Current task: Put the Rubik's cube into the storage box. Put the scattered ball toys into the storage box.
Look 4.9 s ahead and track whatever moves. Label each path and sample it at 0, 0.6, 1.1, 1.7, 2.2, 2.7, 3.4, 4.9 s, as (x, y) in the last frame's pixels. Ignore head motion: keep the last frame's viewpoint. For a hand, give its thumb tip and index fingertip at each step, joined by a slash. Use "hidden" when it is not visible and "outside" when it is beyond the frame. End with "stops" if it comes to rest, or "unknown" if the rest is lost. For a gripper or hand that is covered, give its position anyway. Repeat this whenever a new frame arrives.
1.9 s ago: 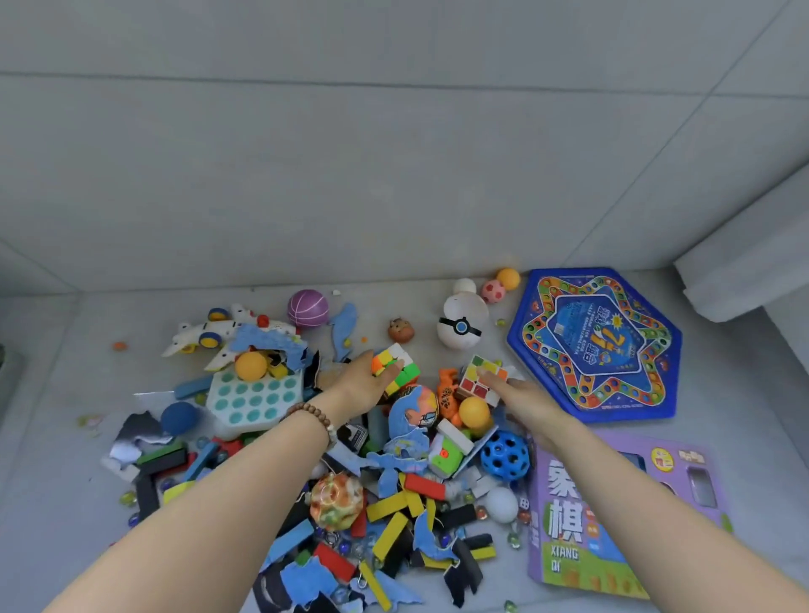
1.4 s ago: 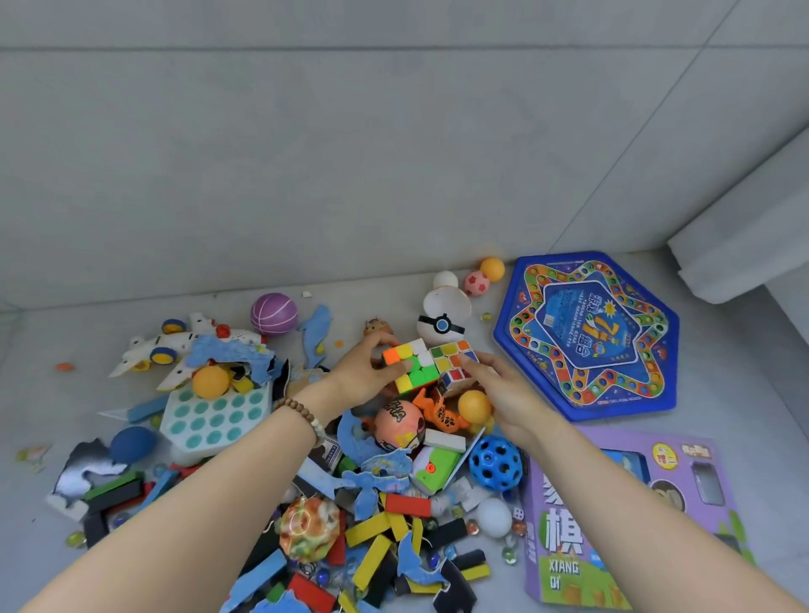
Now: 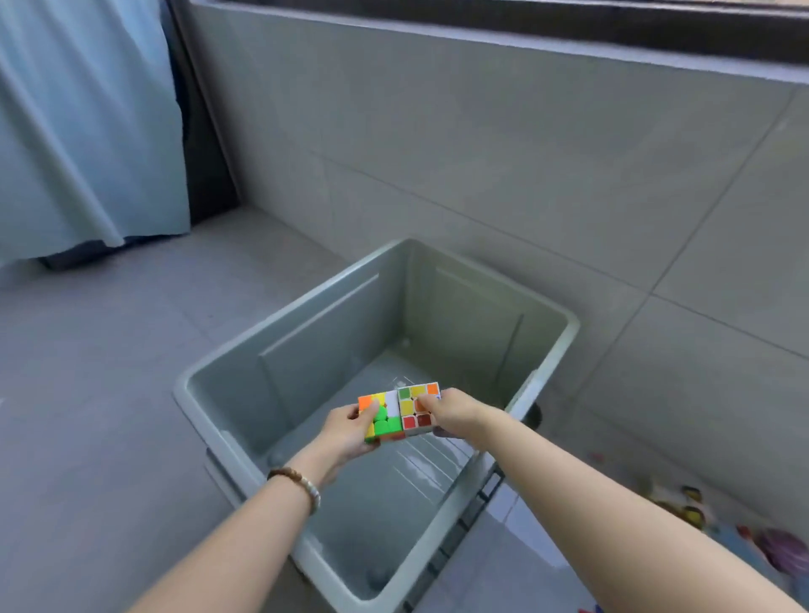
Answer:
bright stickerless Rubik's cube: (380, 416) (430, 471) stops
white-edged Rubik's cube: (420, 408) (481, 518) stops
large yellow-orange ball: outside outside outside outside outside outside (511, 598) (511, 598)
mottled multicolored ball: outside outside outside outside outside outside (585, 478) (585, 478)
purple striped ball: (784, 551) (784, 551) (784, 551) (784, 551) (784, 551) (784, 551) (784, 551) (803, 557)
left hand: (377, 405)/(384, 414) (520, 473)/(509, 471) (684, 553)/(650, 524) outside outside outside (482, 479)/(456, 448) outside/(785, 524)
right hand: (420, 396)/(420, 416) (542, 419)/(558, 469) (771, 529)/(732, 507) outside outside outside (657, 500)/(650, 464) outside

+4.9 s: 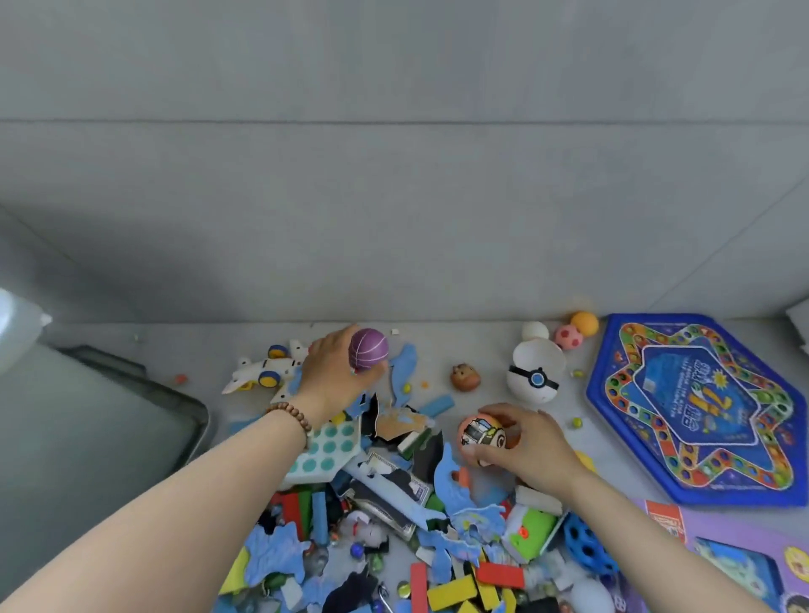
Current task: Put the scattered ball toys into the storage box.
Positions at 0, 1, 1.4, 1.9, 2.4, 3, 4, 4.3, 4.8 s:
purple striped ball: (368, 349) hidden outside hidden hidden hidden hidden hidden hidden
pink ball with cartoon print: (482, 436) outside outside outside outside stops
small orange ball: (539, 460) (539, 460) (539, 460) (539, 460) (539, 460) (537, 452) hidden outside hidden
small yellow-orange ball: (583, 463) (583, 463) (583, 463) (583, 463) (583, 463) (573, 471) outside outside hidden

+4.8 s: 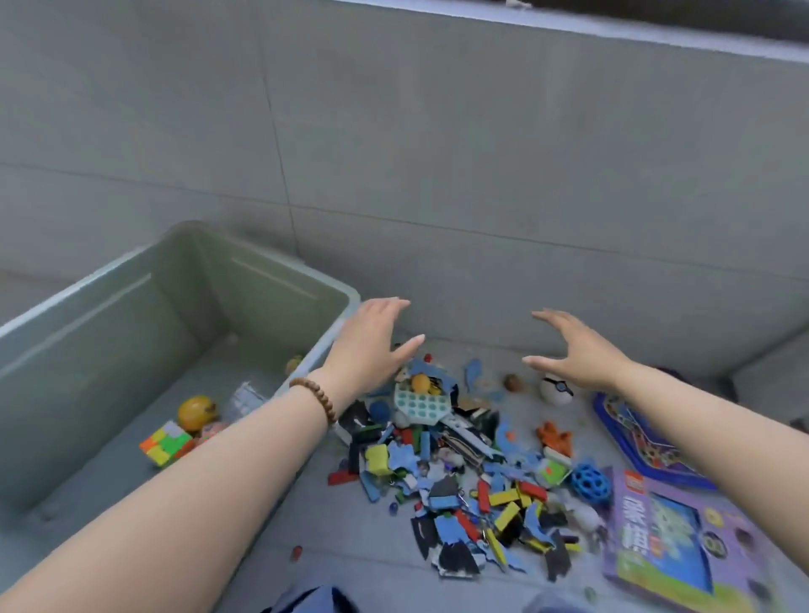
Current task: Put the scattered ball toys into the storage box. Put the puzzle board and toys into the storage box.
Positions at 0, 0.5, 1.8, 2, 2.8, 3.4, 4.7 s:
green and white toy: (552, 469) (552, 469) (555, 451) (553, 413) (118, 394) hidden hidden
blue ball with holes: (589, 483) (589, 483) (575, 463) (572, 422) (209, 357) (267, 356) (267, 356)
left hand: (425, 329)/(409, 292) (560, 459)/(544, 428) (562, 438)/(558, 447) (560, 401)/(551, 407) (117, 371)/(132, 379) (148, 361)/(130, 341) (469, 427)/(446, 418)
right hand: (521, 359)/(530, 311) (602, 476)/(609, 449) (581, 457)/(581, 444) (582, 416)/(576, 403) (126, 357)/(155, 351) (273, 333)/(278, 292) (502, 427)/(509, 434)

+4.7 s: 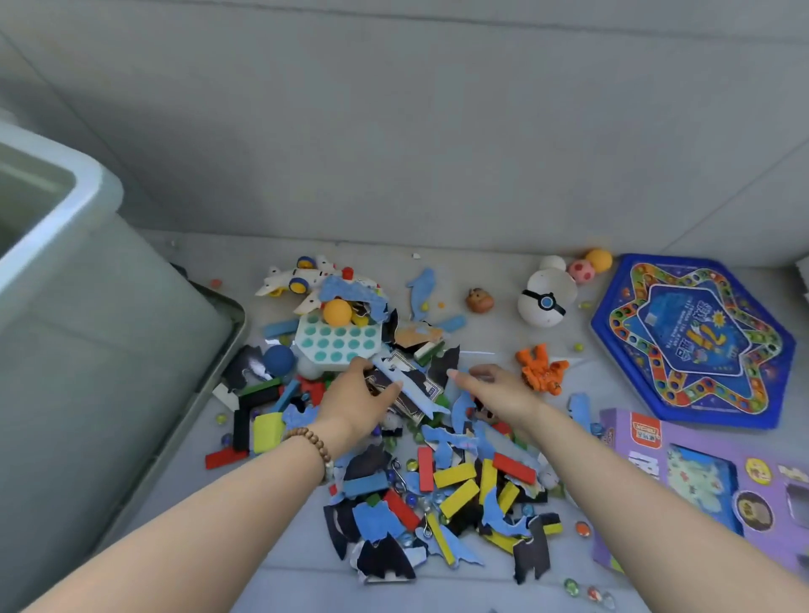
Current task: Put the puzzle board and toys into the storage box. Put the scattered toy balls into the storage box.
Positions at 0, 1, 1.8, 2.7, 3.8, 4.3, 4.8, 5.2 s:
bunch of puzzle pieces with a small card box: (410, 386) (429, 386) (387, 228) outside hidden hidden hidden hidden
white Poke Ball toy: (546, 300) (546, 300) (546, 300) (546, 300) (546, 300) (546, 300) (545, 305) (482, 259)
bunch of small white, pink and orange balls: (579, 268) (579, 268) (579, 268) (579, 268) (579, 268) (579, 268) (585, 262) (551, 270)
left hand: (401, 378)/(372, 362) (430, 359)/(418, 367) (386, 202)/(388, 213) outside (390, 302)/(357, 244) (537, 322)/(514, 257) (544, 327)/(561, 276) (495, 284)/(495, 228)
right hand: (452, 370)/(466, 375) (440, 388)/(458, 365) (408, 212)/(407, 211) outside (568, 313)/(584, 258) (598, 299)/(615, 278) (594, 271)/(600, 249) (528, 270)/(545, 253)

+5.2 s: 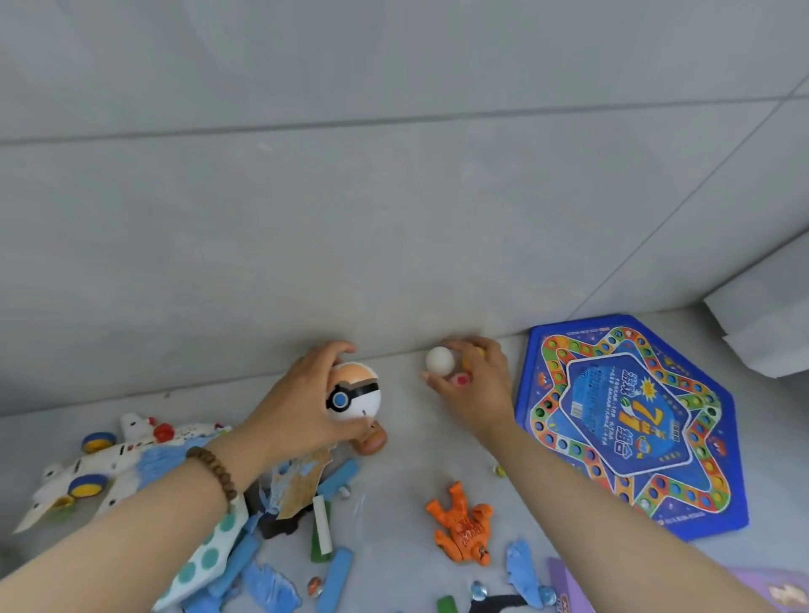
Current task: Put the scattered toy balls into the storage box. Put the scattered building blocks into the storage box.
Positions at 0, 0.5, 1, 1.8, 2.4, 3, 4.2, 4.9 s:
white Poke Ball toy: (351, 392) (326, 400) outside hidden outside stops
bunch of small white, pink and orange balls: (451, 368) (433, 383) hidden hidden hidden hidden hidden hidden
left hand: (374, 424)/(363, 344) (347, 429)/(327, 357) unknown
right hand: (424, 375)/(441, 347) (413, 384)/(429, 361) outside unknown

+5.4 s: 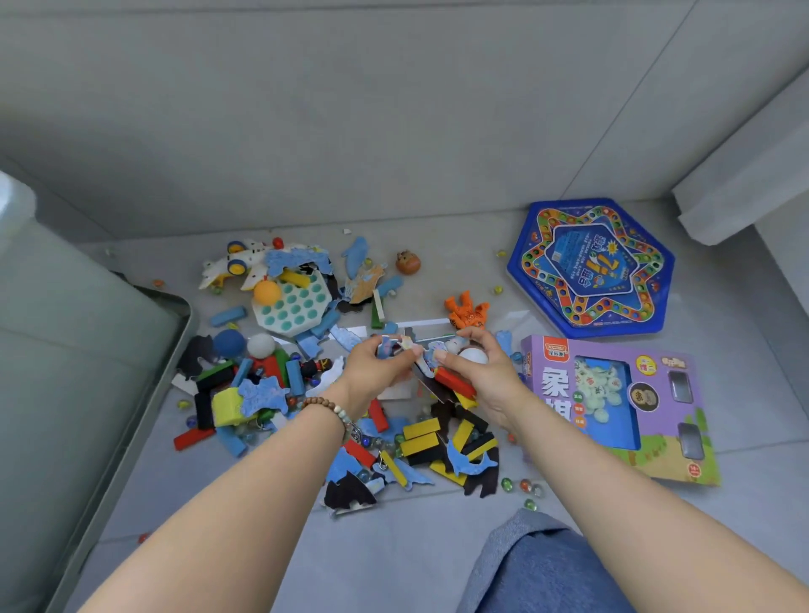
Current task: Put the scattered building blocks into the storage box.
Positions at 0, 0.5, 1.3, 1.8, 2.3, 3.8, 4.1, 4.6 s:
handful of blocks and pieces with a white ball: (436, 361) (118, 210) outside hidden hidden hidden hidden hidden
pair of small white and blue balls: (245, 345) (245, 345) (245, 345) (245, 345) (245, 345) (287, 268) (363, 251) (440, 310)
small orange ball: (267, 292) (267, 292) (267, 292) (267, 292) (267, 292) (361, 230) (466, 227) (484, 293)
left hand: (419, 349)/(415, 350) (58, 192)/(63, 191) outside outside (199, 282)/(177, 255) (298, 255)/(294, 256) (380, 237)/(368, 249) (457, 290)/(446, 306)
right hand: (433, 355)/(454, 334) (96, 195)/(145, 143) outside outside (342, 251)/(370, 224) (345, 232)/(360, 227) (452, 223)/(459, 227) (477, 285)/(471, 299)

